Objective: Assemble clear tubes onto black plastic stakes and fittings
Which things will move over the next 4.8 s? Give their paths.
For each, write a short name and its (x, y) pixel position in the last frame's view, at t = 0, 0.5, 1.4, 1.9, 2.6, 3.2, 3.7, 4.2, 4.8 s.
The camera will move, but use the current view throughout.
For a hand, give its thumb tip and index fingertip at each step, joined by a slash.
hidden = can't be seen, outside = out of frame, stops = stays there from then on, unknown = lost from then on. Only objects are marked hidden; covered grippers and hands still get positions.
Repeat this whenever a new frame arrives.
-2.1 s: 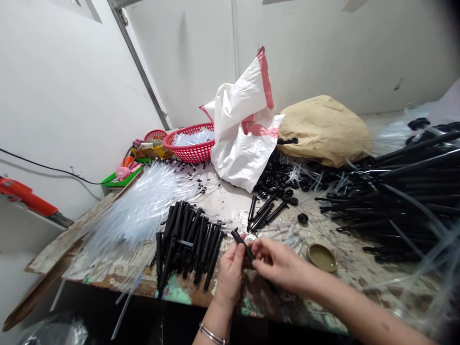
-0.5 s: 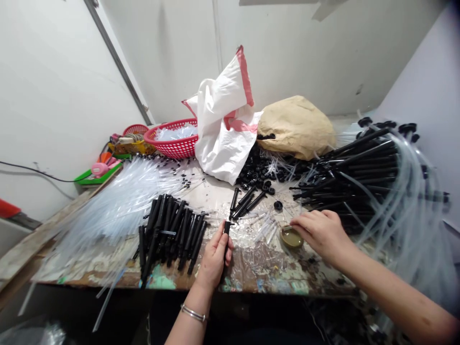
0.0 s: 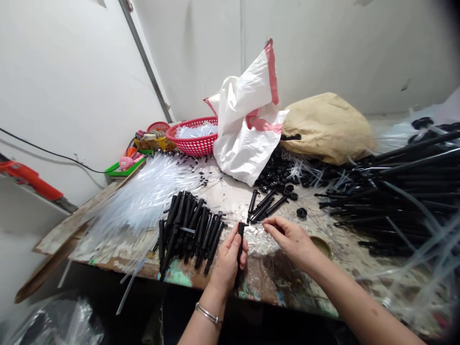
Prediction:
black plastic stake: (239, 249) (240, 248) (243, 250) (239, 207) (220, 243) stops
black plastic stake: (252, 205) (252, 205) (252, 205) (252, 205) (250, 208) (249, 242) (243, 256) stops
short clear tube: (259, 223) (254, 223) (255, 230) (255, 185) hidden hidden hidden hidden hidden
short clear tube: hidden hidden hidden hidden hidden hidden (280, 218) (289, 211) (317, 241)
left hand: (241, 235)/(241, 222) (241, 235)/(241, 222) (248, 239)/(250, 226) (248, 239)/(248, 225) (253, 242)/(255, 232) (249, 238)/(251, 227) (250, 240)/(252, 231) (247, 235)/(249, 232) (250, 238)/(248, 224)
right hand: (266, 225)/(262, 227) (262, 224)/(259, 226) (259, 232)/(263, 244) (259, 187)/(255, 194) (248, 200)/(251, 196) (253, 254)/(254, 246) (283, 215)/(281, 216) (294, 209)/(287, 211) (328, 242)/(329, 252)

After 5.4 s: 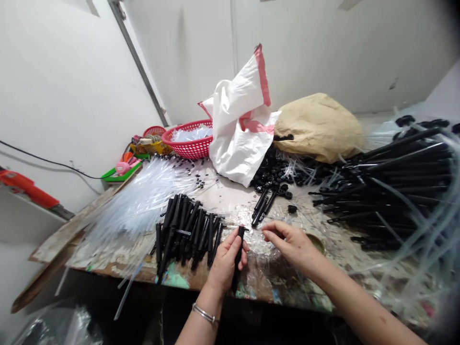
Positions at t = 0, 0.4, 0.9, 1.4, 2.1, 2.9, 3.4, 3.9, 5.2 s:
black plastic stake: (237, 257) (237, 255) (238, 255) (239, 253) (201, 220) (206, 241) stops
black plastic stake: (259, 204) (259, 204) (259, 204) (259, 204) (259, 204) (262, 200) (245, 259) (240, 259) (240, 258)
short clear tube: (256, 229) (253, 228) (252, 232) (251, 232) (212, 199) hidden hidden hidden hidden
short clear tube: hidden hidden hidden hidden hidden hidden hidden (281, 218) (269, 237)
left hand: (241, 237)/(244, 227) (240, 238)/(243, 227) (241, 239)/(246, 228) (244, 239)/(249, 231) (243, 240)/(247, 232) (246, 241)/(249, 233) (240, 236)/(245, 235) (246, 237)/(250, 240) (246, 241)/(242, 224)
right hand: (266, 234)/(261, 236) (260, 232)/(258, 234) (255, 234)/(258, 245) (253, 235)/(257, 245) (215, 200)/(212, 207) (259, 196)/(262, 189) (253, 254)/(253, 254) (286, 216)/(283, 218) (277, 238)/(272, 238)

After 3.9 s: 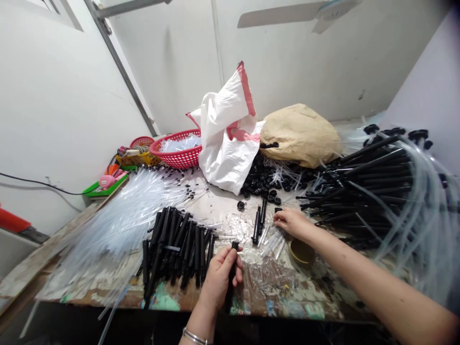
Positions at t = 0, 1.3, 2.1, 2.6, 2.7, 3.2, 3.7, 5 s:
black plastic stake: (231, 273) (232, 272) (228, 269) (230, 272) (233, 277) (229, 272) (229, 272) (202, 226)
short clear tube: (272, 225) (259, 247) (245, 239) (242, 244) (242, 246) (243, 245) (242, 245) (215, 204)
left hand: (236, 250)/(242, 251) (237, 253)/(233, 235) (231, 252)/(232, 237) (233, 254)/(236, 239) (238, 257)/(246, 247) (230, 254)/(234, 239) (230, 254)/(236, 240) (249, 270)/(243, 245)
right hand: (276, 223)/(274, 225) (267, 247)/(263, 248) (253, 239)/(250, 241) (245, 245)/(244, 255) (241, 247)/(240, 258) (249, 246)/(246, 253) (248, 248)/(244, 256) (219, 205)/(215, 210)

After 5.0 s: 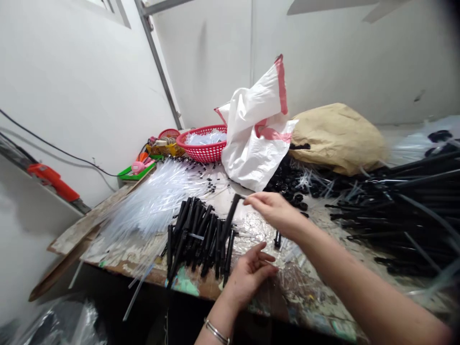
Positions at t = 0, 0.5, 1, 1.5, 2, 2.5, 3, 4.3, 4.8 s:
black plastic stake: (229, 218) (220, 246) (220, 246) (214, 240) (218, 223) stops
black plastic stake: (277, 238) (277, 238) (277, 238) (277, 238) (277, 238) (277, 238) (286, 226) (268, 251) (271, 252)
left hand: (274, 270)/(267, 244) (267, 260)/(267, 244) (273, 267)/(274, 254) unknown
right hand: (248, 200)/(242, 205) (266, 210)/(267, 211) (259, 228)/(254, 221) (223, 242)/(217, 237) (244, 229)/(233, 229) (325, 236)/(313, 234) (277, 225)/(280, 228) (316, 230)/(310, 231) (311, 230)/(305, 232)

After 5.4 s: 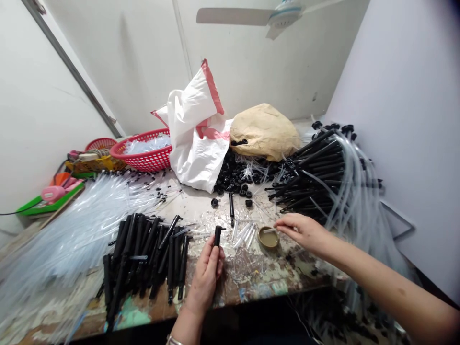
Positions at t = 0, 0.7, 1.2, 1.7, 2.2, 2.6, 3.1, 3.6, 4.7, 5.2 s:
black plastic stake: (215, 255) (228, 267) (223, 268) (225, 269) (226, 268) (226, 269) (227, 270) hidden (171, 265) (171, 265)
short clear tube: (270, 229) (271, 230) (242, 235) (239, 238) (235, 240) (236, 240) (237, 240) hidden hidden hidden
left hand: (219, 249)/(217, 235) (230, 254)/(227, 236) (224, 253)/(221, 238) (224, 254)/(223, 239) (225, 255)/(226, 240) (226, 255)/(228, 240) (229, 255)/(233, 242) unknown
right hand: (277, 228)/(274, 230) (276, 229)/(274, 232) (249, 237)/(247, 239) (248, 238)/(246, 240) (242, 241)/(238, 246) (241, 240)/(240, 250) (239, 241)/(242, 251) (245, 242)/(240, 235) (222, 213)/(224, 203) (229, 214)/(233, 202)

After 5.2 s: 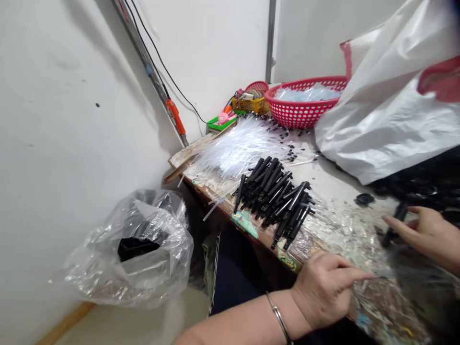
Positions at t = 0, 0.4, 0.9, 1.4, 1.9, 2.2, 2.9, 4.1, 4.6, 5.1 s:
black plastic stake: (395, 223) (406, 220) (357, 255) (354, 259) (354, 259) (355, 259) (361, 263) (353, 259) (354, 260) (356, 263)
short clear tube: hidden hidden hidden (390, 242) (441, 246) outside outside (407, 254) (395, 252) (394, 256)
left hand: (350, 285)/(377, 280) (348, 266)/(366, 253) (379, 240)/(366, 222) (376, 242)/(372, 236) (379, 245)/(374, 238) (382, 247)/(377, 242) (385, 250)/(381, 256) (372, 241)/(374, 236) (376, 246)/(380, 241) (384, 252)/(387, 249)
right hand: (384, 216)/(401, 206) (394, 211)/(406, 205) (393, 271)/(388, 275) (400, 244)/(393, 243) outside/(442, 243) outside outside (436, 267)/(417, 262) (413, 263)/(393, 265) (405, 263)/(392, 273)

